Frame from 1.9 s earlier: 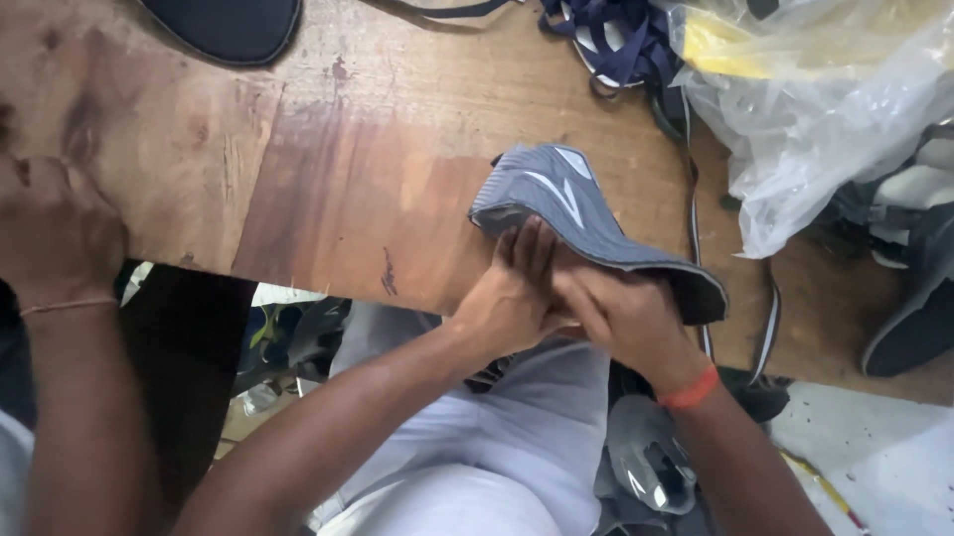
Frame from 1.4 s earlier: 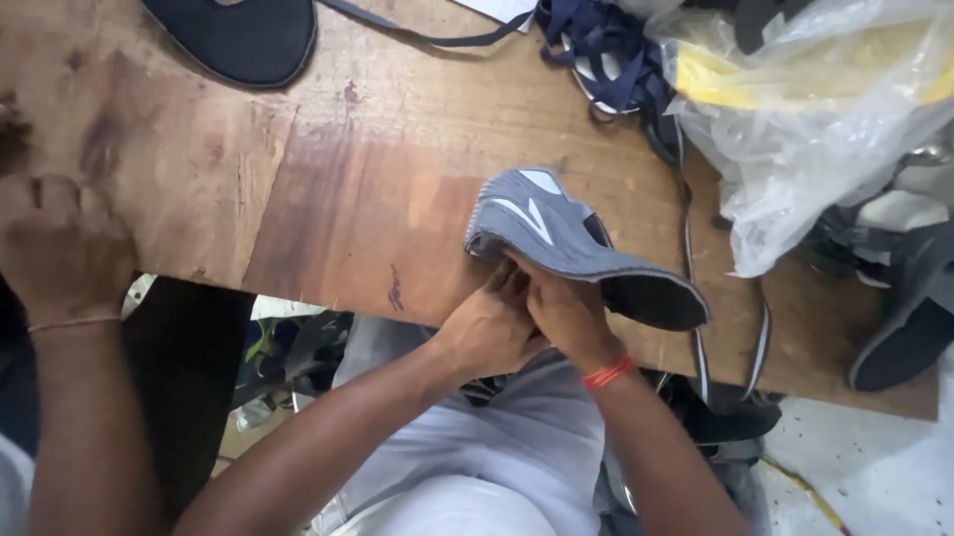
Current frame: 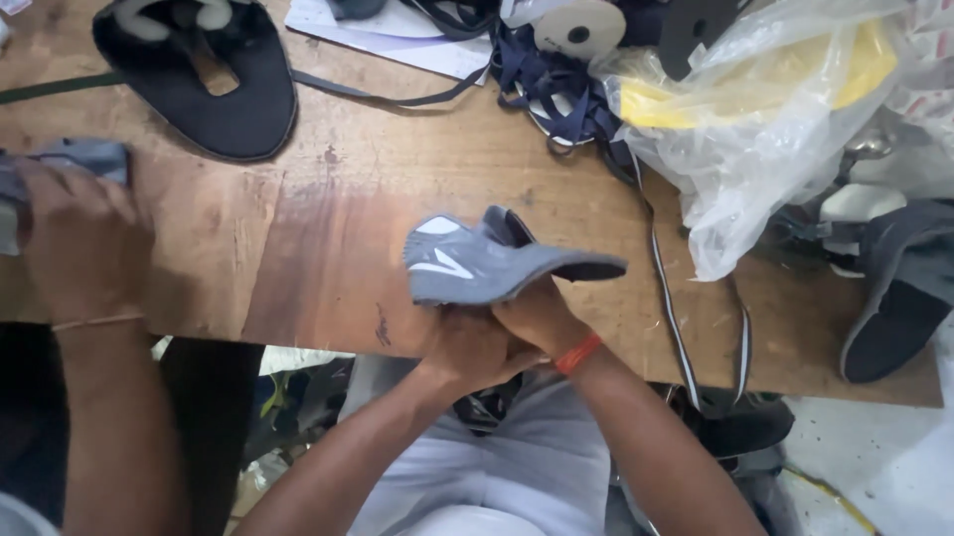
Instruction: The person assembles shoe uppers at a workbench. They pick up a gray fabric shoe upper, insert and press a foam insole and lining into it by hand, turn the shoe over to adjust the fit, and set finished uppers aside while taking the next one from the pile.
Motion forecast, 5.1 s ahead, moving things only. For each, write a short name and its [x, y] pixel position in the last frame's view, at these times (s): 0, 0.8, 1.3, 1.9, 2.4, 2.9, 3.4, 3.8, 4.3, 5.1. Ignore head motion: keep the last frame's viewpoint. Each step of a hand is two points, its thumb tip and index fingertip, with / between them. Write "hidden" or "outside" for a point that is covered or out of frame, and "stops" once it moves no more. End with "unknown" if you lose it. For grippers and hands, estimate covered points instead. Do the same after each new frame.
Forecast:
gray fabric shoe upper with white logo: [499, 264] [530, 263] [577, 291] [657, 355] [630, 351] [472, 254] [542, 172] [527, 164] stops
gray fabric shoe upper with black lining: [899, 286] [899, 286] [899, 286] [899, 286] [899, 286] [899, 286] outside [817, 318] [470, 419] [502, 408]
left hand: [542, 363]/[514, 323] [472, 305]/[459, 244] [482, 302]/[508, 245] [545, 355]/[575, 295] [521, 325]/[521, 269] [458, 284]/[456, 272] [473, 276]/[450, 234] [514, 330]/[507, 298] [500, 352]/[510, 322] [530, 361]/[541, 333]
right hand: [498, 287]/[484, 260] [499, 314]/[491, 277] [537, 425]/[524, 393] [688, 417]/[711, 387] [670, 427]/[685, 391] [871, 365]/[799, 339] outside [941, 455]/outside [712, 466]/[702, 443] [598, 405]/[585, 387]

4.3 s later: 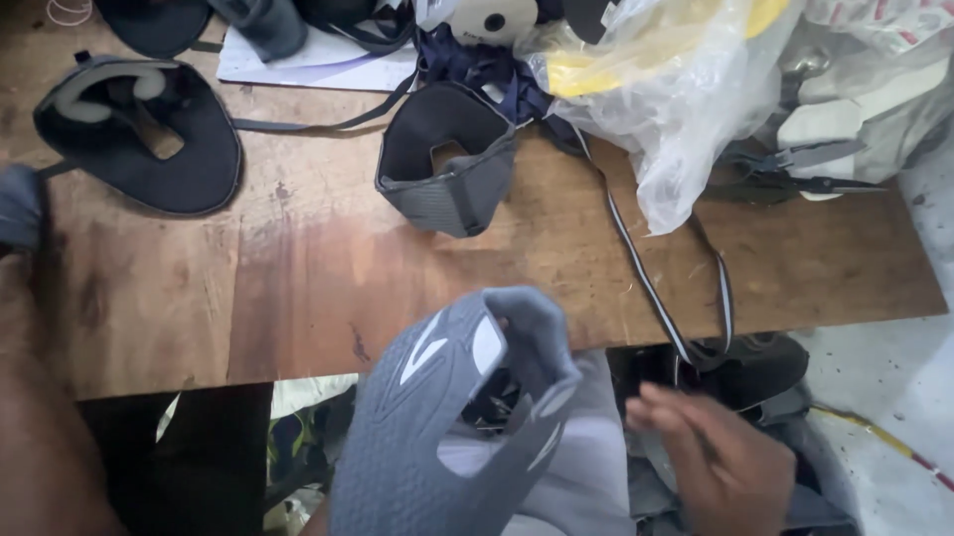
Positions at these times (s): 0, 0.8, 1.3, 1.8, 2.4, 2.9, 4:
gray fabric shoe upper with white logo: [446, 159] [446, 159] [446, 159] [446, 159] [432, 156] [913, 159] hidden
gray fabric shoe upper with black lining: [447, 417] [463, 398] [599, 304] [721, 492] hidden hidden hidden
left hand: [464, 346]/[470, 315] [484, 348]/[492, 319] [494, 323]/[500, 319] [511, 342]/[519, 333] [438, 312]/[437, 301] [443, 311]/[441, 301] [443, 305]/[442, 297]
right hand: [662, 415]/[652, 395] [559, 379]/[548, 364] [542, 411]/[522, 395] [503, 404]/[490, 389] [459, 241]/[447, 205] [796, 210]/[848, 197] [533, 317]/[534, 305]

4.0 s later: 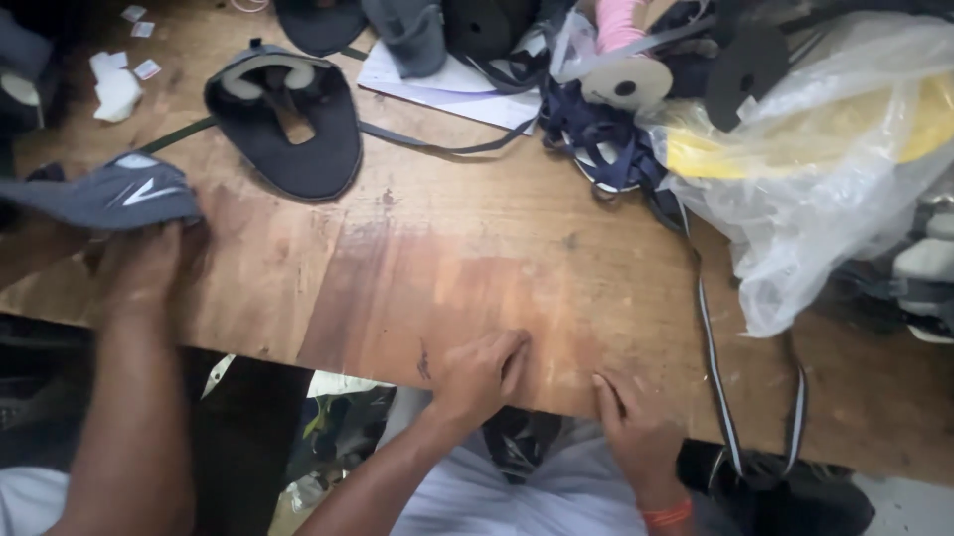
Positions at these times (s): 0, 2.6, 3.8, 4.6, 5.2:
gray shoe upper with white heel padding: hidden [565, 394] [562, 268] [574, 300] [579, 249]
left hand: [521, 347]/[521, 340] [349, 394]/[370, 371] [538, 329]/[534, 301] [543, 330]/[557, 313] [577, 341]/[567, 292]
right hand: [606, 382]/[609, 369] [684, 429]/[689, 416] [579, 323]/[575, 295] [582, 327]/[586, 311] [571, 278]/[570, 273]

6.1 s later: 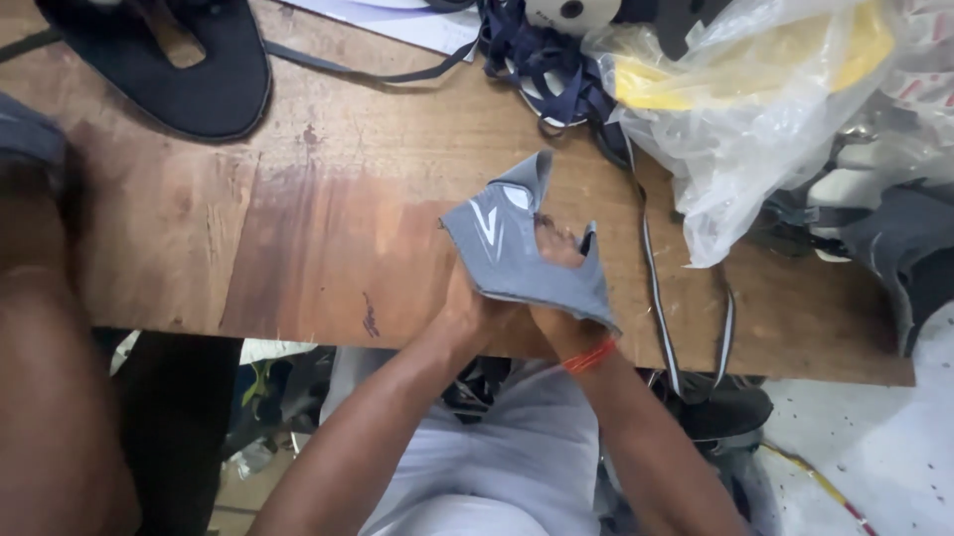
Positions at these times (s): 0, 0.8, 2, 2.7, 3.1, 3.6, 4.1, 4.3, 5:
gray shoe upper with white heel padding: [525, 250] [541, 248] [503, 216] [518, 274] [513, 249] [529, 236] [540, 267] [463, 246] [476, 259]
left hand: [533, 259]/[536, 234] [504, 233]/[508, 201] [486, 256]/[490, 237] [501, 253]/[518, 235] [516, 299]/[545, 268] [517, 291]/[533, 273] [514, 292]/[514, 252] [474, 258]/[483, 218] [507, 269]/[516, 228]
right hand: [525, 254]/[527, 223] [516, 275]/[519, 235] [520, 276]/[508, 235] [532, 283]/[507, 250] [516, 269]/[506, 253] [536, 260]/[522, 236] [507, 273]/[507, 254] [523, 267]/[521, 259] [520, 277]/[524, 263]

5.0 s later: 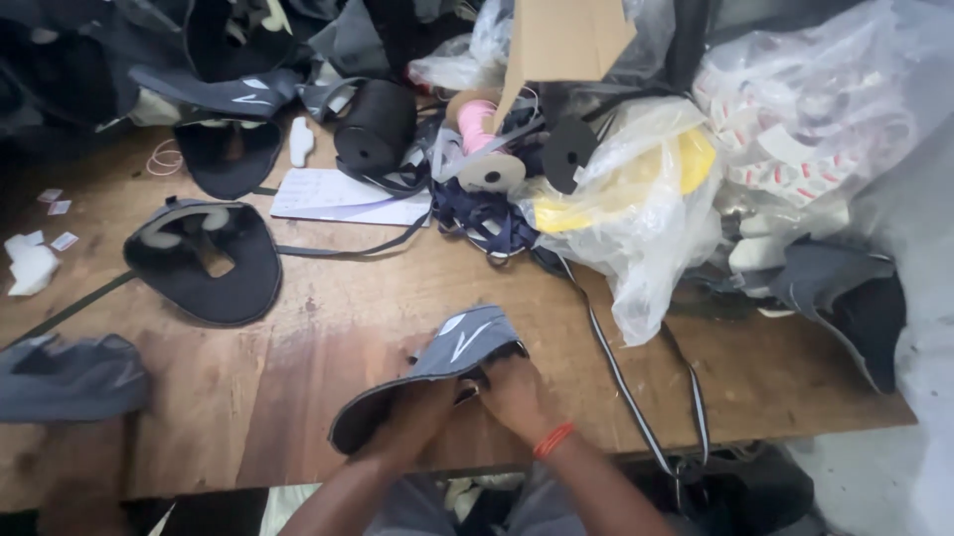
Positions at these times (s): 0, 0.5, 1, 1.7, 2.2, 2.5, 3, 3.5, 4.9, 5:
gray shoe upper with white heel padding: [432, 369] [433, 347] [430, 353] [413, 365] [426, 377] [432, 370] [399, 376] [464, 350] [483, 348] [479, 348]
left hand: [459, 373]/[461, 337] [448, 327]/[446, 308] [448, 338]/[445, 313] [430, 383]/[429, 340] [449, 444]/[450, 426] [464, 434]/[457, 409] [466, 410]/[462, 378] [419, 394]/[423, 373] [432, 380]/[436, 364] [434, 365]/[433, 352]
right hand: [474, 379]/[477, 366] [484, 363]/[478, 350] [482, 372]/[476, 355] [427, 430]/[444, 378] [450, 393]/[441, 372] [455, 402]/[440, 379] [459, 336]/[450, 319] [425, 369]/[410, 348] [455, 356]/[452, 330] [454, 358]/[456, 332]

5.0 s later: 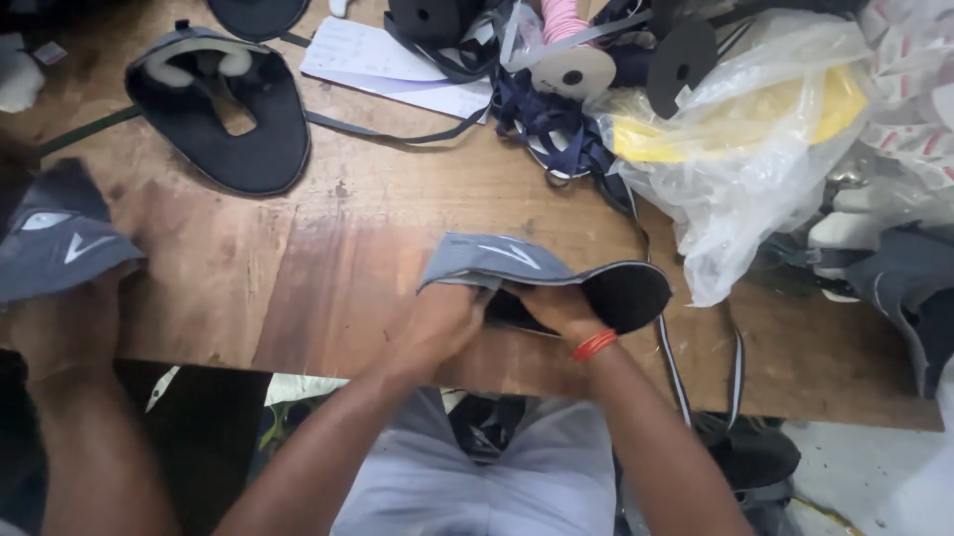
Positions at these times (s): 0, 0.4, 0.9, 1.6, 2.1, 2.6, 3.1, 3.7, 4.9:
gray shoe upper with white heel padding: [537, 275] [550, 279] [539, 292] [553, 293] [552, 293] [543, 296] [541, 305] [547, 303] [553, 294]
left hand: [488, 287]/[487, 272] [493, 324]/[495, 307] [499, 309]/[498, 292] [495, 340]/[510, 318] [494, 337]/[517, 306] [494, 317]/[503, 297] [474, 347]/[494, 321] [477, 358]/[484, 333] [537, 401]/[514, 312]
right hand: [505, 281]/[509, 252] [528, 280]/[524, 246] [531, 301]/[521, 275] [543, 310]/[537, 286] [535, 314]/[527, 289] [522, 328]/[517, 302] [529, 338]/[518, 306] [521, 362]/[520, 313] [534, 324]/[528, 289]

